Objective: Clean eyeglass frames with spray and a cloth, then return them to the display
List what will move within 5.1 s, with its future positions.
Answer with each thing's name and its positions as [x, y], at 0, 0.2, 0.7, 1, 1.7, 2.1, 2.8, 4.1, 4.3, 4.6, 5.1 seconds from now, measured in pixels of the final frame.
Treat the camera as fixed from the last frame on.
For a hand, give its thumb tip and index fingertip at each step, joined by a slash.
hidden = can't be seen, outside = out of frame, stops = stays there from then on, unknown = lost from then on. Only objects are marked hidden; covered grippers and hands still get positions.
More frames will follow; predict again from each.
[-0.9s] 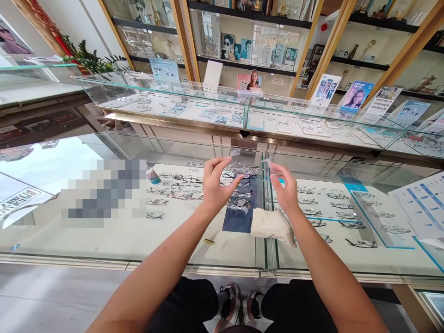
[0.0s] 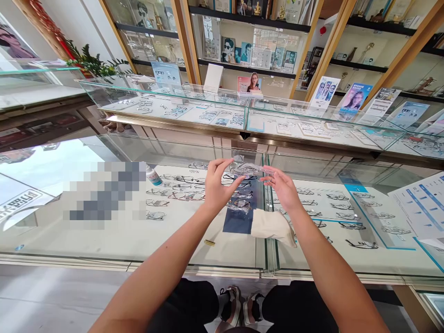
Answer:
thin-framed eyeglasses: [246, 171] [247, 171] [250, 172] [251, 175] [245, 180] [245, 180] [248, 176] [247, 181] stops
left hand: [244, 176]/[234, 161] [244, 176]/[235, 161] [245, 178]/[238, 162] [247, 182]/[247, 168] [225, 170]/[236, 161] [235, 179]/[235, 175] [241, 179]/[240, 170] [246, 179]/[238, 181] [244, 179]/[236, 170] [243, 179]/[243, 172] [253, 188]/[252, 176]
right hand: [274, 172]/[263, 168] [275, 172]/[262, 169] [274, 174]/[267, 168] [261, 182]/[258, 182] [261, 187]/[261, 191] [263, 183]/[262, 188] [265, 180]/[263, 183] [257, 184]/[257, 188] stops

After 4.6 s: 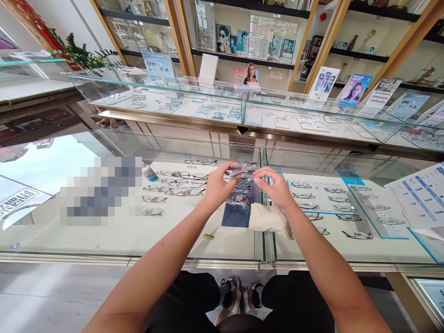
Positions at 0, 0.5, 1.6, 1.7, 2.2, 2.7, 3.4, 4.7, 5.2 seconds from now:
left hand: [240, 174]/[240, 167] [250, 183]/[249, 171] [245, 175]/[243, 179] [243, 174]/[241, 178] [236, 175]/[236, 177] [211, 172]/[210, 173] [194, 170]/[193, 167] [204, 155]/[201, 154] [246, 165]/[243, 168]
right hand: [254, 179]/[255, 182] [253, 180]/[252, 182] [257, 176]/[258, 182] [264, 170]/[274, 182] [287, 162]/[293, 176] [291, 161]/[295, 177] [292, 161]/[295, 176] [286, 163]/[289, 173] [275, 175]/[276, 169]

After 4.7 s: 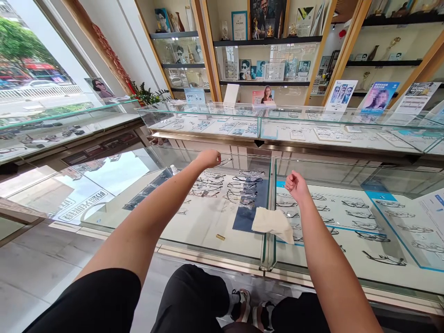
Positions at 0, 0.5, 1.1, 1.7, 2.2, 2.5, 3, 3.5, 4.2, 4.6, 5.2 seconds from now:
thin-framed eyeglasses: hidden [252, 172] [257, 186] [255, 186] [257, 186] [258, 185] [259, 177] [256, 177] [257, 176] [254, 179] [256, 173]
left hand: [220, 164]/[219, 163] [251, 171]/[249, 174] [258, 183]/[256, 186] [257, 182]/[255, 184] [259, 185]/[256, 186] [259, 184]/[256, 186] [253, 179]/[251, 181] [250, 178]/[249, 181] [251, 175]/[249, 178] [241, 167]/[239, 171] [252, 177]/[251, 180]
right hand: [291, 171]/[294, 180] [279, 182]/[281, 176] [268, 187]/[271, 182] [261, 188]/[267, 183] [259, 188]/[266, 184] [259, 188]/[267, 184] [273, 180]/[279, 178] [262, 182]/[268, 187] [264, 179]/[266, 181] [271, 177]/[273, 182] [269, 177]/[272, 182]

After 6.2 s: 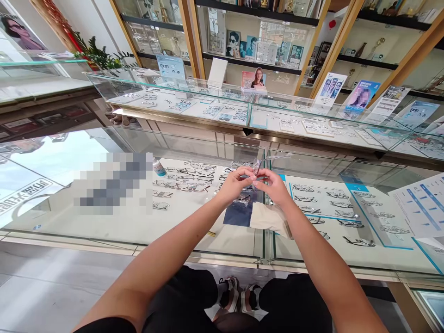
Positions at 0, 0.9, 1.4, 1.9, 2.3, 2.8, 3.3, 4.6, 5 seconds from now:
thin-framed eyeglasses: [257, 169] [270, 168] [276, 165] [277, 165] [273, 167] [267, 170] [250, 183] [267, 170] [273, 168]
small white spray bottle with teal label: [159, 167] [159, 167] [153, 167] [157, 150] [214, 165] [225, 170] [232, 175] [225, 171] [160, 150]
left hand: [257, 178]/[253, 180] [170, 146]/[169, 143] [166, 165]/[149, 160] [168, 146]/[163, 146] [200, 143]/[216, 172] [214, 149]/[225, 178] [238, 165]/[235, 182] [232, 161]/[228, 177] [169, 152]/[164, 149]
right hand: [253, 182]/[254, 177] [270, 171]/[272, 173] [276, 169]/[277, 170] [275, 168]/[276, 169] [272, 169]/[271, 169] [266, 171]/[266, 173] [250, 183]/[251, 186] [270, 169]/[269, 171] [276, 167]/[275, 169]

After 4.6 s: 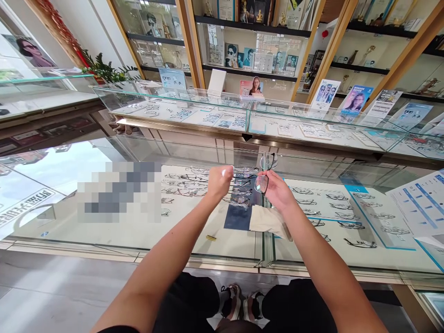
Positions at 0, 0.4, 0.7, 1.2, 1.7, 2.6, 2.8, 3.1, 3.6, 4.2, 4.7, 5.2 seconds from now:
thin-framed eyeglasses: [264, 173] [271, 171] [273, 170] [273, 169] [274, 170] [280, 164] [281, 164] [281, 166] [280, 167] [277, 167] [277, 168] [274, 171]
small white spray bottle with teal label: [225, 175] [162, 157] [161, 164] [152, 170] [147, 168] [156, 175] stops
cream cleaning cloth: [268, 221] [268, 221] [268, 221] [268, 221] [268, 221] [280, 223] [275, 223] [266, 214] [255, 205] [249, 174] [249, 181] [245, 179]
left hand: [231, 165]/[227, 181] [172, 159]/[166, 156] [169, 165]/[163, 161] [164, 174]/[151, 167] [159, 171]/[136, 166] [266, 226]/[267, 225] [263, 214]/[268, 215] [263, 216]/[264, 214] [256, 186]/[256, 190] [248, 176]/[248, 168] [252, 182]/[253, 175] [248, 173]/[246, 168]
right hand: [267, 172]/[266, 174] [273, 170]/[272, 172] [275, 170]/[274, 171] [275, 170]/[274, 171] [275, 169]/[275, 171] [282, 164]/[281, 166] [282, 164]/[282, 166] [281, 165]/[281, 167] [281, 166]/[281, 168] [279, 168]/[279, 171] [279, 168]/[280, 172] [276, 171]/[277, 174]

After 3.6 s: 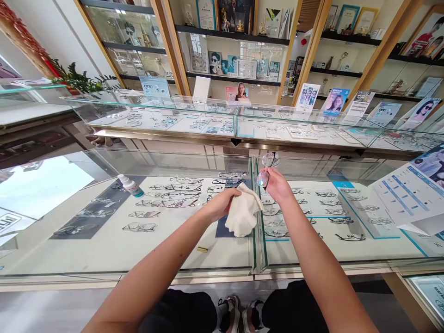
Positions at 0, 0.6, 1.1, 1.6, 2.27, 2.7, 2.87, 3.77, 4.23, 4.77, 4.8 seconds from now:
thin-framed eyeglasses: [266, 170] [263, 171] [263, 171] [260, 175] [250, 183] [245, 187] [244, 187] [240, 191] [237, 191] [236, 194] [236, 195]
cream cleaning cloth: [243, 211] [235, 180] [235, 187] [231, 185] [233, 185] [234, 179] [233, 178] [235, 180] [235, 179] [233, 184] [233, 184]
left hand: [243, 192]/[244, 195] [234, 182]/[235, 174] [238, 188]/[240, 180] [234, 179]/[233, 174] [228, 172]/[231, 172] [225, 170]/[230, 173] [229, 173]/[232, 172] [239, 182]/[239, 184] [231, 175]/[236, 182] [231, 175]/[233, 184] [230, 174]/[233, 184]
right hand: [267, 169]/[268, 171] [265, 171]/[265, 174] [265, 172]/[266, 175] [262, 175]/[264, 178] [252, 185]/[255, 187] [245, 186]/[247, 190] [244, 186]/[247, 190] [238, 191]/[236, 196] [237, 193]/[236, 196] [232, 197]/[230, 196] [232, 197]/[230, 197]

